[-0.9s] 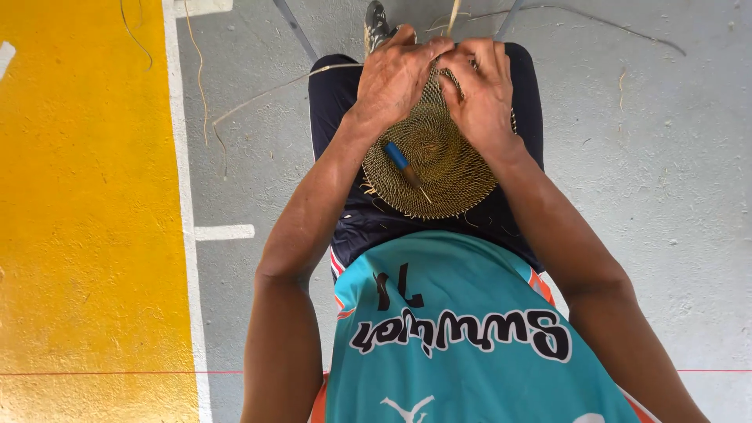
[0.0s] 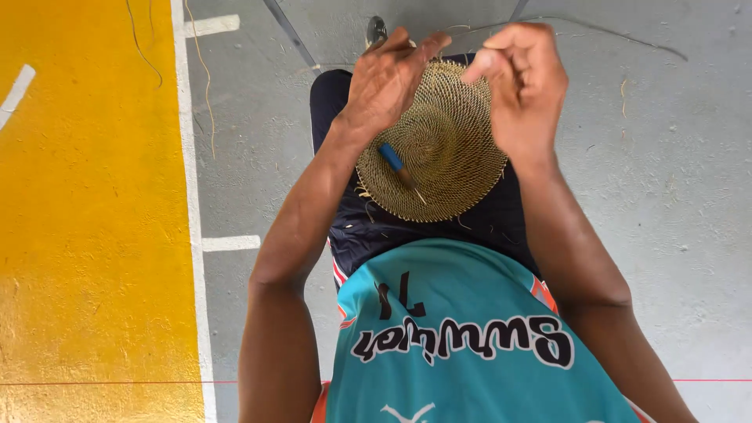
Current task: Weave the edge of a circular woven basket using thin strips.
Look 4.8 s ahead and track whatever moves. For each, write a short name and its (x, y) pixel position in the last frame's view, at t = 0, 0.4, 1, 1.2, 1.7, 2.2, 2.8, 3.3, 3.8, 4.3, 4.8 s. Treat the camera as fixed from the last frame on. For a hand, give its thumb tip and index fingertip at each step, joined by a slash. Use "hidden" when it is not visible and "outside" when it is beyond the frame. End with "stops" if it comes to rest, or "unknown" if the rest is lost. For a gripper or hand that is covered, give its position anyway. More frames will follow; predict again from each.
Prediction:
thin pale weaving strip: (470, 55) (459, 70) (461, 77) (455, 61) (453, 22) (447, 20) (429, 61) (489, 36) (455, 55) (457, 56) (454, 65)
long thin rim reed: (333, 65) (283, 63) (280, 68) (275, 71) (271, 78) (276, 82) (277, 86) (277, 100) (281, 91) (281, 90) (262, 57)
left hand: (422, 61)/(440, 32) (428, 64)/(432, 34) (429, 65)/(432, 32) (428, 59)/(428, 44) (425, 56)/(428, 42) (431, 64)/(444, 45) (421, 61)/(434, 42) (416, 60)/(423, 34) (419, 62)/(417, 28) (422, 62)/(422, 33) (423, 53)/(431, 32)
right hand: (492, 51)/(495, 41) (455, 34)/(457, 28) (448, 49)/(449, 50) (446, 45)/(445, 49) (446, 50)/(455, 48) (451, 29)/(456, 25) (443, 72)/(440, 71) (488, 49)/(491, 38) (445, 30)/(447, 26) (443, 38)/(441, 35) (440, 57)/(442, 52)

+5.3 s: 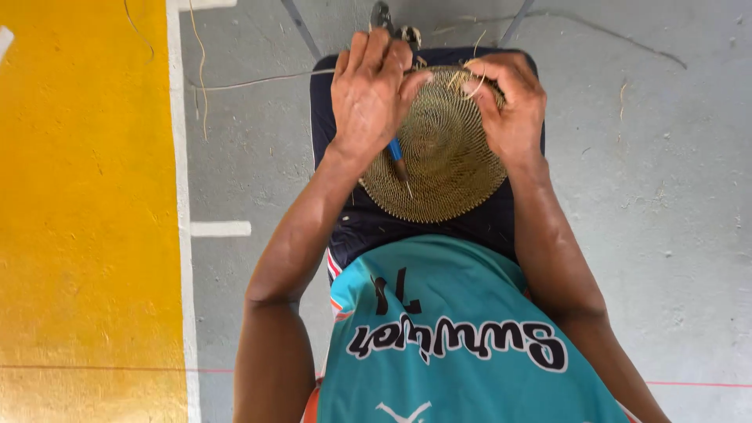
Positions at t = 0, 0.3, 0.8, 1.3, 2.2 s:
thin pale weaving strip: (477, 85) (479, 80) (475, 72) (467, 48) (454, 76)
long thin rim reed: (270, 79) (279, 112) (289, 73) (283, 85) (283, 98)
left hand: (429, 79)/(400, 61) (438, 75)/(404, 52) (435, 69)/(445, 51) (441, 71)/(457, 53) (429, 61)/(444, 42)
right hand: (466, 80)/(473, 70) (471, 76)/(470, 70) (456, 88)/(471, 71) (475, 31)/(480, 35) (481, 98)/(468, 94)

